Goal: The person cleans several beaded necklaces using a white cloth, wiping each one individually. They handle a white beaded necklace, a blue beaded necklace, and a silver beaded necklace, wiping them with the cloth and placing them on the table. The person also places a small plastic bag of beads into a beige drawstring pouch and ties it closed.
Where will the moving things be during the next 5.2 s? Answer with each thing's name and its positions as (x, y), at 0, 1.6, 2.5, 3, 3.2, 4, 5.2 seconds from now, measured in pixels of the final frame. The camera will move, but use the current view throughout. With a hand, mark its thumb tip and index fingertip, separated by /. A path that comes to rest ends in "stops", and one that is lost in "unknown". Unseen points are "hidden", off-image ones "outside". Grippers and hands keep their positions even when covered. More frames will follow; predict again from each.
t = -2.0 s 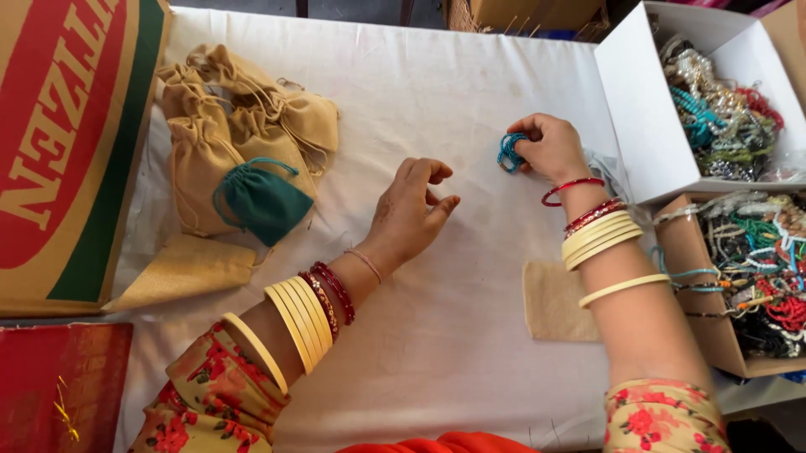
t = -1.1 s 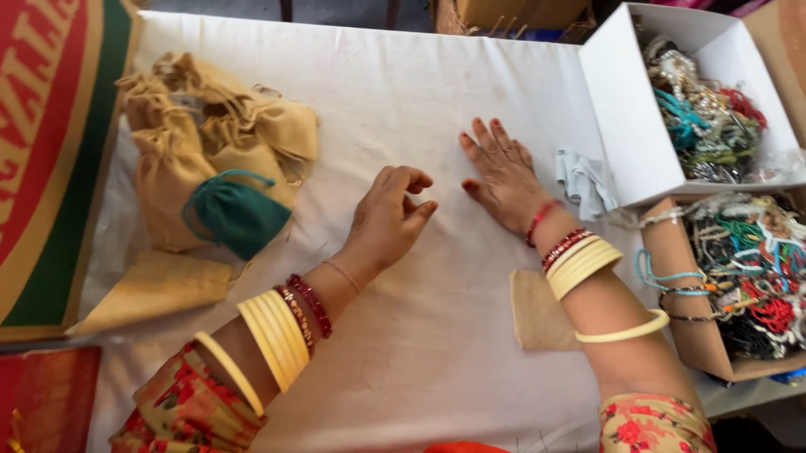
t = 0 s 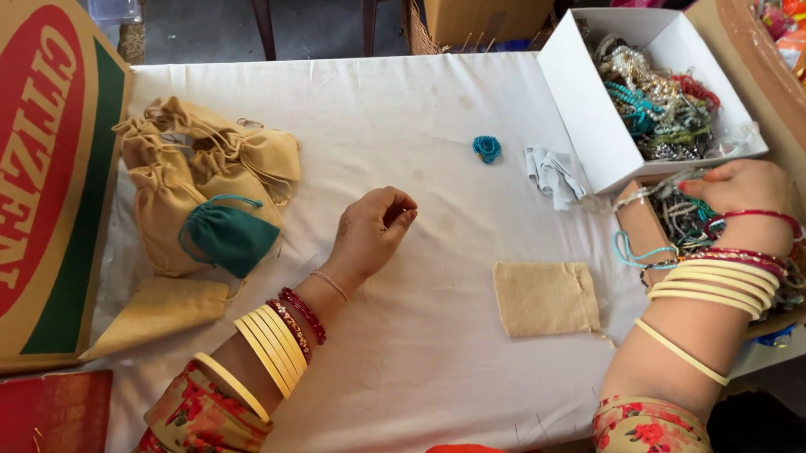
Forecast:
clear white beaded necklace: hidden (715, 180) (443, 260) (420, 301) (419, 294) (353, 219) (356, 229)
small white cloth: (554, 175) (554, 175) (547, 168) (435, 219) (445, 214) (436, 216) (465, 230)
left hand: (412, 212)/(408, 208) (428, 211)/(422, 197) (416, 202)/(417, 212) (435, 226)/(434, 228) (432, 222)/(433, 217) (443, 245)/(444, 246) (431, 231)/(439, 240)
right hand: (686, 190)/(713, 182) outside/(802, 160) (544, 182)/(544, 150) (433, 250)/(412, 194) (430, 242)/(414, 196) (452, 209)/(431, 197) (495, 237)/(463, 225)

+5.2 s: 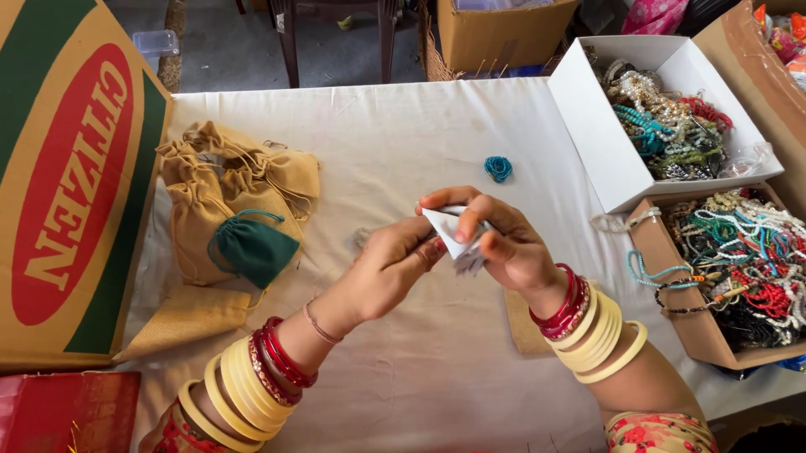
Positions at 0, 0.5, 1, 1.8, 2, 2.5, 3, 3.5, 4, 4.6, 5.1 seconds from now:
clear white beaded necklace: (361, 239) hidden hidden (445, 259) (454, 236) (451, 244) (463, 260) (444, 250) (478, 249) (432, 308) (450, 264)
small white cloth: (458, 238) (448, 265) (437, 230) (541, 201) (520, 214) (472, 247) (473, 245) (474, 242) (500, 228) (532, 209) (505, 217)
left hand: (433, 243)/(441, 252) (432, 237)/(420, 250) (426, 230)/(416, 234) (463, 291)/(449, 267) (457, 271)/(428, 280) (463, 285)/(446, 231) (483, 300)/(452, 298) (462, 281)/(437, 247) (474, 291)/(457, 285) (472, 278)/(453, 249) (444, 262)/(441, 288)
right hand: (487, 245)/(459, 235) (452, 238)/(411, 215) (433, 237)/(415, 204) (448, 233)/(440, 217) (463, 213)/(447, 204) (463, 232)/(459, 217) (426, 243)/(424, 230) (454, 234)/(459, 213) (458, 209)/(454, 206) (436, 232)/(437, 213) (442, 224)/(443, 214)

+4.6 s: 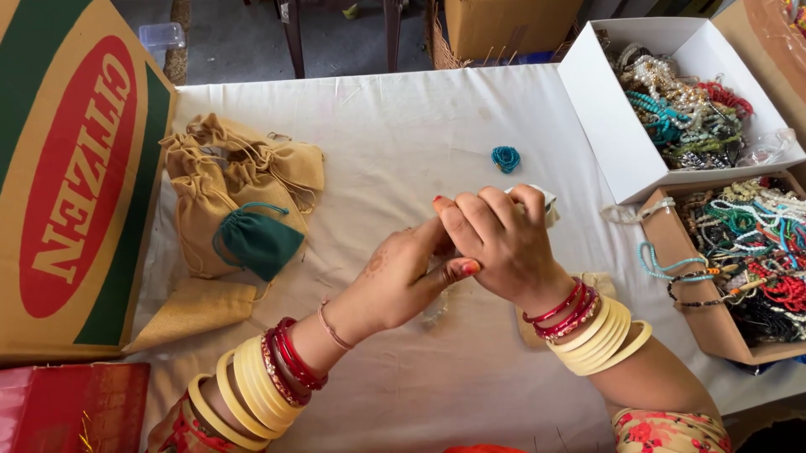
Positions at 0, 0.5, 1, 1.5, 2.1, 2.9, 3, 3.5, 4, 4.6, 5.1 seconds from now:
clear white beaded necklace: (437, 302) (456, 257) (449, 254) (433, 283) (429, 264) (425, 241) (427, 238) (436, 225) (395, 232) (329, 244) (387, 226)
small white cloth: (539, 201) (511, 208) (483, 216) (449, 220) (452, 241) (463, 235) (454, 244) (463, 224) (477, 197) (450, 247) (578, 217)
left hand: (478, 272)/(459, 242) (448, 255)/(446, 282) (448, 258)/(439, 256) (441, 252)/(440, 264) (433, 264)/(429, 260) (417, 259)/(423, 218) (449, 278)/(451, 230) (435, 237)/(432, 251) (407, 205)/(422, 227) (300, 170)/(351, 183) (394, 199)/(426, 195)
right hand: (441, 225)/(442, 206) (447, 217)/(449, 206) (538, 236)/(469, 174) (452, 255)/(426, 212) (433, 270)/(422, 209) (453, 226)/(458, 207) (440, 240)/(438, 229) (437, 228)/(453, 203) (464, 209)/(468, 178) (446, 237)/(432, 229) (560, 192)/(556, 181)

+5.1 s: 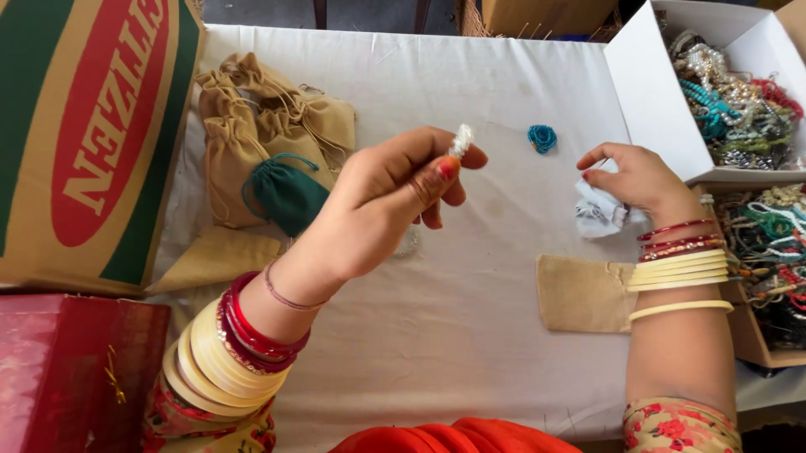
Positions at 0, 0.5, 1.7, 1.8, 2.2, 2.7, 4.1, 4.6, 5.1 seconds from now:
clear white beaded necklace: (435, 189) (500, 191) (480, 187) (478, 184) (466, 203) (491, 233) (448, 219) (482, 198) (500, 192)
small white cloth: (601, 208) (612, 196) (612, 196) (612, 196) (612, 196) (612, 196) (482, 198) (582, 179) (434, 192)
left hand: (449, 160)/(479, 161) (489, 196)/(503, 204) (440, 200)/(420, 192) (452, 217)/(425, 200) (436, 225)/(423, 180) (448, 243)/(448, 193) (439, 235)/(424, 215) (435, 228)/(429, 200) (408, 222)/(404, 196)
right hand: (589, 179)/(586, 168) (496, 215)/(482, 212) (499, 234)/(494, 220) (499, 210)/(501, 188) (484, 230)/(474, 184) (575, 208)/(566, 152) (487, 222)/(471, 212) (580, 198)/(573, 192) (443, 226)/(421, 206)

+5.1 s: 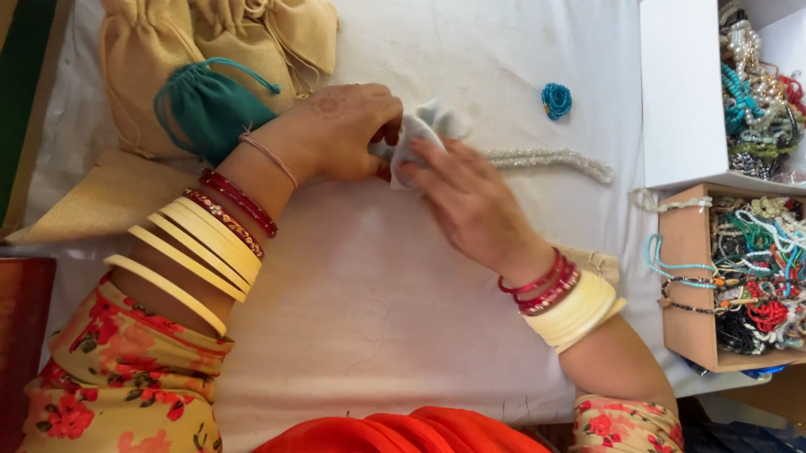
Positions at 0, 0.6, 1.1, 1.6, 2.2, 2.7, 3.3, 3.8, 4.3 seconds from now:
clear white beaded necklace: (506, 159) (482, 158) (520, 160) (488, 159) (464, 157) (479, 155) (466, 153) (499, 149) (469, 152)
small white cloth: (424, 141) (596, 153) (439, 136) (616, 163) (495, 138) (605, 130) (532, 133) (638, 148) (642, 176)
left hand: (387, 173)/(386, 139) (381, 171)/(370, 147) (382, 170)/(376, 147) (382, 170)/(374, 147) (379, 170)/(372, 148) (381, 170)/(372, 147) (383, 171)/(375, 149) (386, 168)/(376, 145) (414, 157)/(389, 130)
right hand: (433, 189)/(413, 161) (599, 172)/(589, 154) (445, 182)/(430, 174) (611, 175)/(602, 161) (498, 179)/(484, 171) (585, 152)/(585, 134) (534, 167)/(525, 162) (631, 167)/(625, 159) (517, 142)/(519, 130)

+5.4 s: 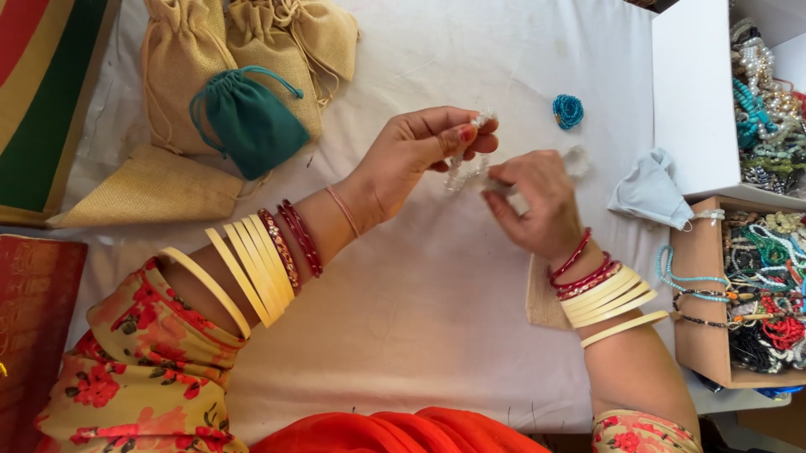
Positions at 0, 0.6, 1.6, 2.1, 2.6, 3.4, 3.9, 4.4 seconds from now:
clear white beaded necklace: (476, 166) (490, 176) (501, 178) (518, 181) (467, 116) (479, 122) (495, 191) (489, 181)
left hand: (469, 131)/(489, 133) (484, 193)/(480, 185) (484, 186)/(492, 193) (483, 186)/(489, 216) (455, 100)/(490, 100) (477, 149)/(498, 133) (492, 215)/(492, 211) (486, 205)/(496, 192)
right hand: (489, 183)/(498, 173) (494, 180)/(516, 154) (517, 159)/(523, 146) (604, 133)/(603, 123) (524, 162)/(522, 153) (466, 199)/(472, 181) (521, 177)/(512, 155) (487, 218)/(498, 168)

